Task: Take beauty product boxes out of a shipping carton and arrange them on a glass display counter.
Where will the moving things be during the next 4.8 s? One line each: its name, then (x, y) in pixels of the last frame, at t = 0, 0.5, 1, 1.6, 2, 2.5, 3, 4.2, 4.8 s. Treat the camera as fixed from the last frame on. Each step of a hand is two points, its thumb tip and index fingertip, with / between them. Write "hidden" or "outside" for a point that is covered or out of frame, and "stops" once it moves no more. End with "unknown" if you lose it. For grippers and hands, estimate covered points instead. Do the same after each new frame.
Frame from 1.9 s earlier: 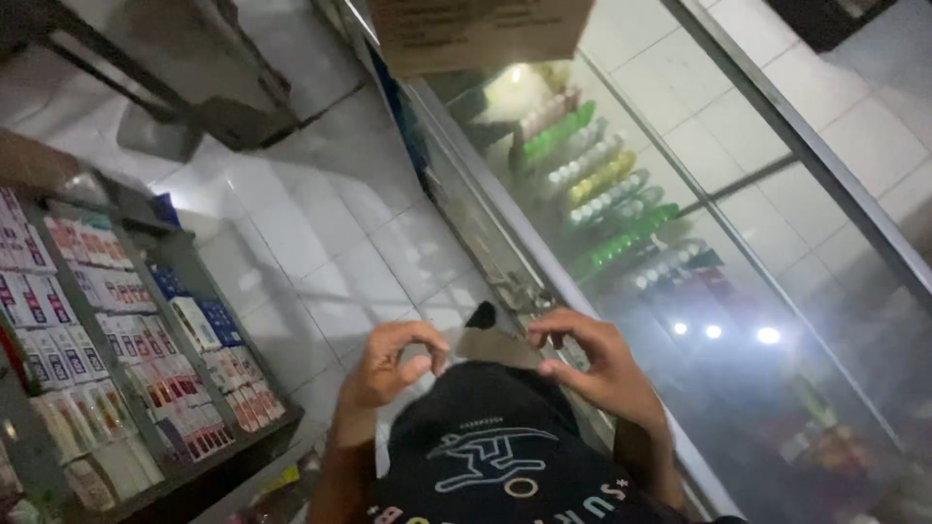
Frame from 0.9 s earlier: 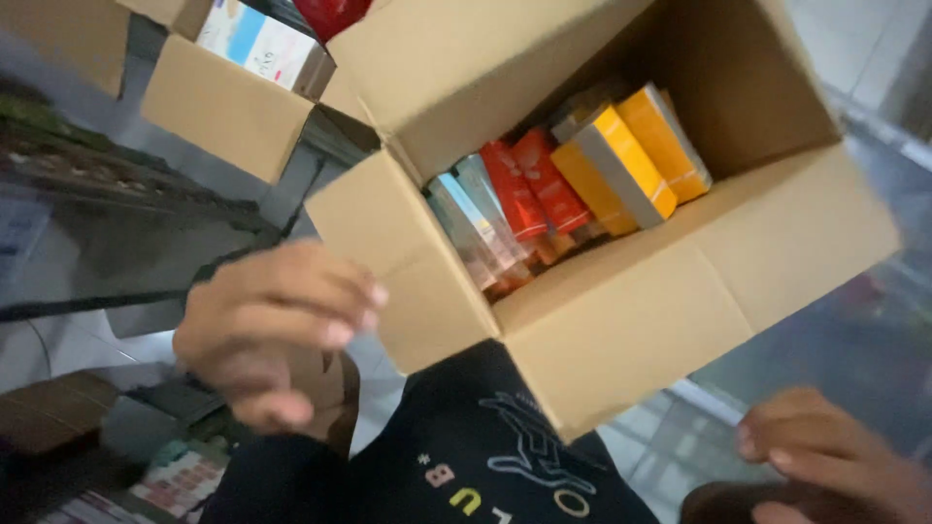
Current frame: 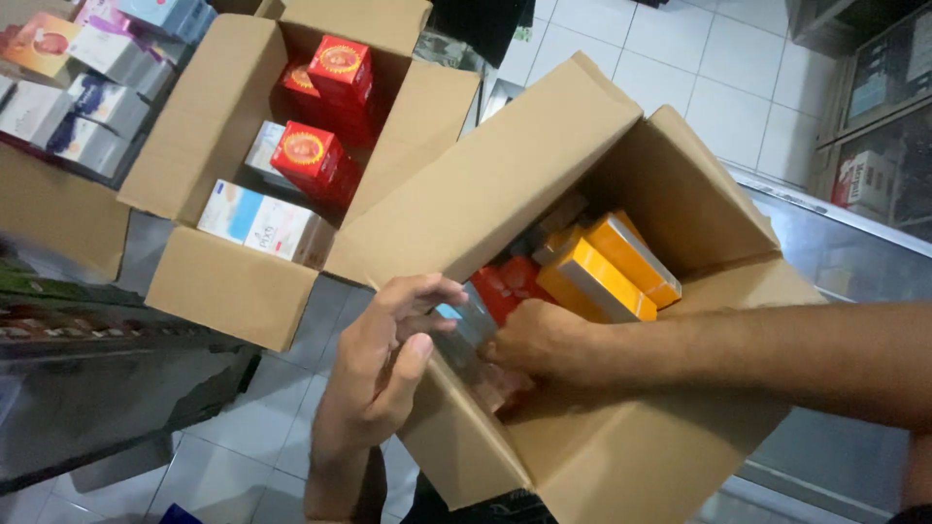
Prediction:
red mascara box: (494, 293) (494, 299) (566, 385) outside outside outside outside outside outside
left hand: (423, 334)/(440, 282) (427, 336)/(443, 284) (506, 423)/(476, 305) outside/(542, 496) outside outside (808, 522)/(785, 487) (918, 479)/(901, 467) outside
right hand: (516, 375)/(511, 359) (523, 366)/(511, 350) (559, 464)/(539, 423) outside outside outside outside outside outside

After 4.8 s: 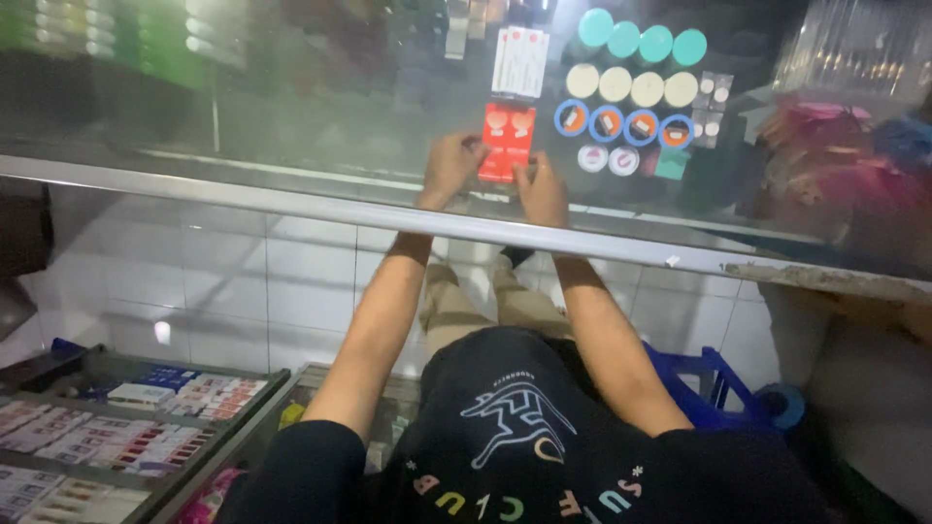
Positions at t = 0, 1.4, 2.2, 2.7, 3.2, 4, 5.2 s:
left hand: (488, 145)/(482, 139) (506, 159)/(481, 136) (506, 153)/(477, 133) (402, 217)/(400, 220) (289, 296)/(290, 295) outside outside
right hand: (518, 165)/(529, 161) (516, 163)/(530, 159) (515, 162)/(528, 157) (497, 258)/(497, 254) (245, 316)/(250, 296) outside outside

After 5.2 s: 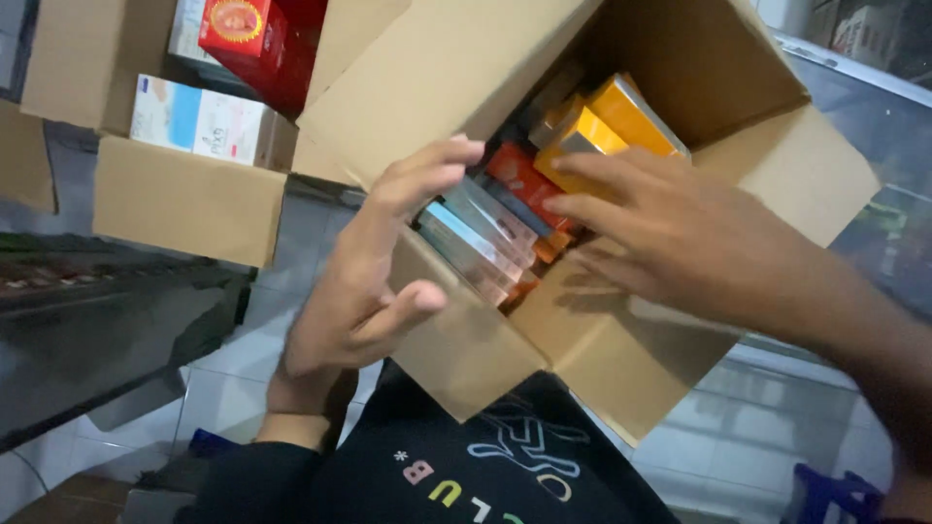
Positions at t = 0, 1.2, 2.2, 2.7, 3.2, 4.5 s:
red mascara box: (526, 183) hidden (513, 171) (700, 412) outside outside
left hand: (441, 294)/(465, 172) (462, 228)/(458, 119) (521, 259)/(508, 134) (500, 422)/(541, 362) outside (930, 463)/outside
right hand: (584, 274)/(553, 204) (500, 205)/(464, 162) (525, 237)/(539, 224) (701, 361)/(675, 311) (722, 518)/(691, 471) outside/(927, 501)

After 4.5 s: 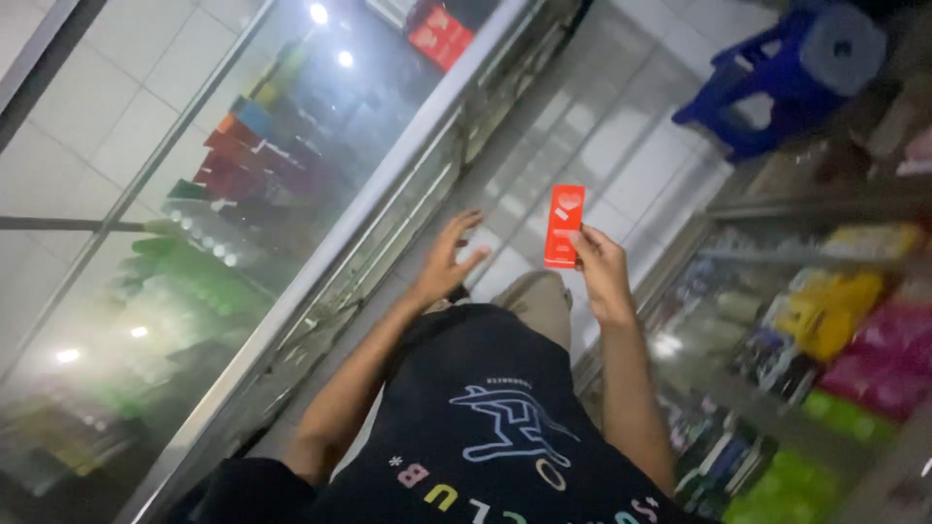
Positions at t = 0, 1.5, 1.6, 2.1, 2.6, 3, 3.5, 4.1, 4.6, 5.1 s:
red mascara box: (564, 226) (460, 23) (458, 21) (461, 20) (461, 22) (460, 25) (455, 10) (454, 18) (453, 9) (447, 16)
left hand: (488, 249)/(482, 214) (459, 40)/(461, 49) (460, 35)/(463, 45) (451, 48)/(446, 57) (454, 45)/(446, 49) (452, 57)/(444, 63) (451, 49)/(443, 58) (455, 53)/(444, 62) (446, 37)/(439, 62) (453, 35)/(433, 64)
right hand: (568, 231)/(569, 225) (474, 39)/(482, 48) (473, 36)/(481, 46) (485, 18)/(485, 17) (484, 29)/(482, 27) (477, 17)/(477, 13) (457, 34)/outside (460, 45)/(462, 7) (464, 19)/outside (468, 39)/(461, 39)

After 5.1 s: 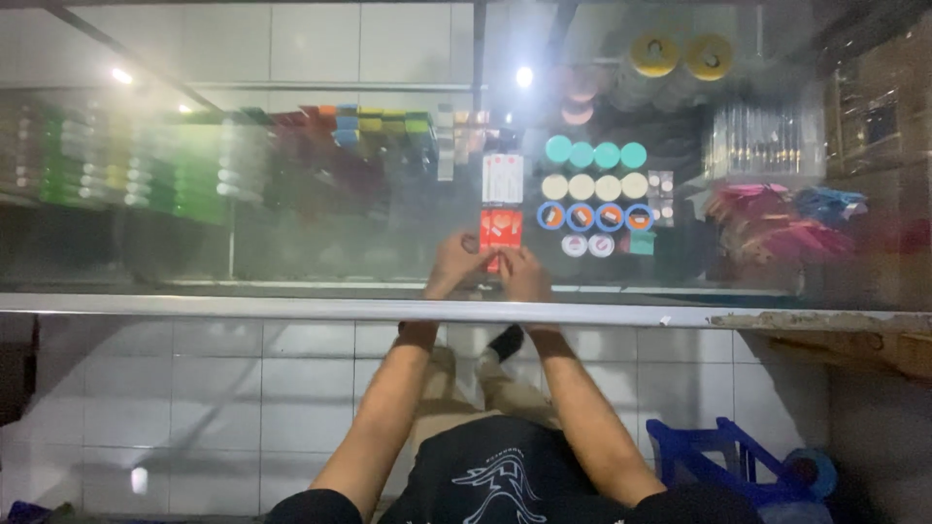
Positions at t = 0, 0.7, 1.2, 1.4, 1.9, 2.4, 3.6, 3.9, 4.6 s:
left hand: (496, 245)/(475, 239) (463, 250)/(454, 246) (408, 322)/(409, 316) (385, 360)/(388, 361) (95, 478)/(101, 480) outside outside outside outside
right hand: (502, 258)/(499, 251) (517, 276)/(516, 267) (471, 365)/(468, 357) (401, 380)/(400, 372) (77, 499)/(63, 484) outside outside outside outside

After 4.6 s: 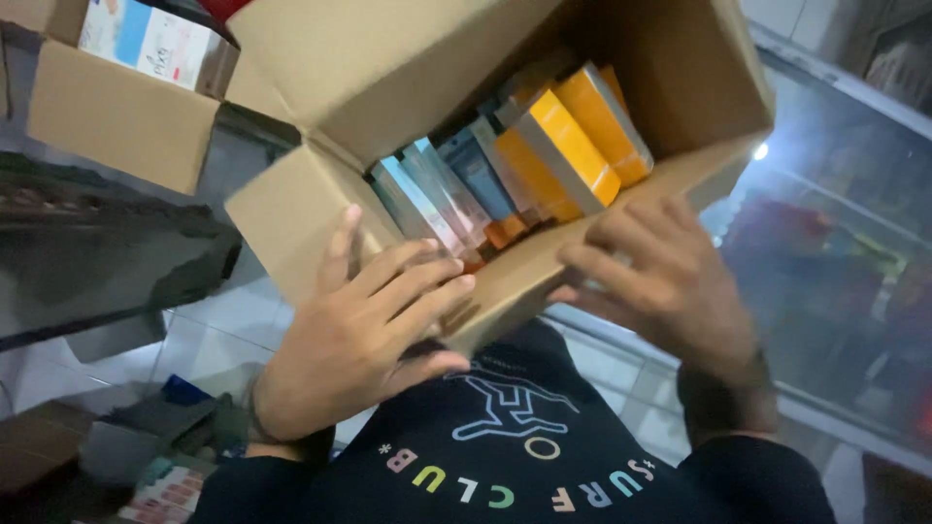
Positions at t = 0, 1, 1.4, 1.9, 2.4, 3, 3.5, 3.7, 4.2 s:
open cardboard shipping carton: (517, 160) (563, 199) (546, 212) stops
orange and silver box: (562, 154) (562, 154) (566, 218) (554, 223) (500, 230) (476, 239) stops
orange and silver box: (604, 124) (604, 124) (604, 124) (604, 124) (604, 124) (599, 208) (569, 199) (486, 224) (453, 245)
orange and silver box: hidden (641, 198) (641, 198) (641, 198) (641, 198) (641, 198) (641, 198) (641, 198) (614, 214)
left hand: (468, 367)/(468, 284) (514, 338)/(510, 283) (506, 207)/(505, 163) (508, 168)/(529, 136) (508, 124)/(559, 67) (528, 141)/(549, 85) (527, 136)/(553, 73) (513, 141)/(550, 67) (533, 135)/(552, 83)
right hand: (554, 293)/(567, 254) (614, 322)/(610, 287) (572, 234)/(566, 159) (541, 225)/(562, 163) (487, 215)/(529, 202) (577, 203)/(600, 146) (569, 170)/(573, 139) (498, 180)/(509, 171) (583, 175)/(587, 141)

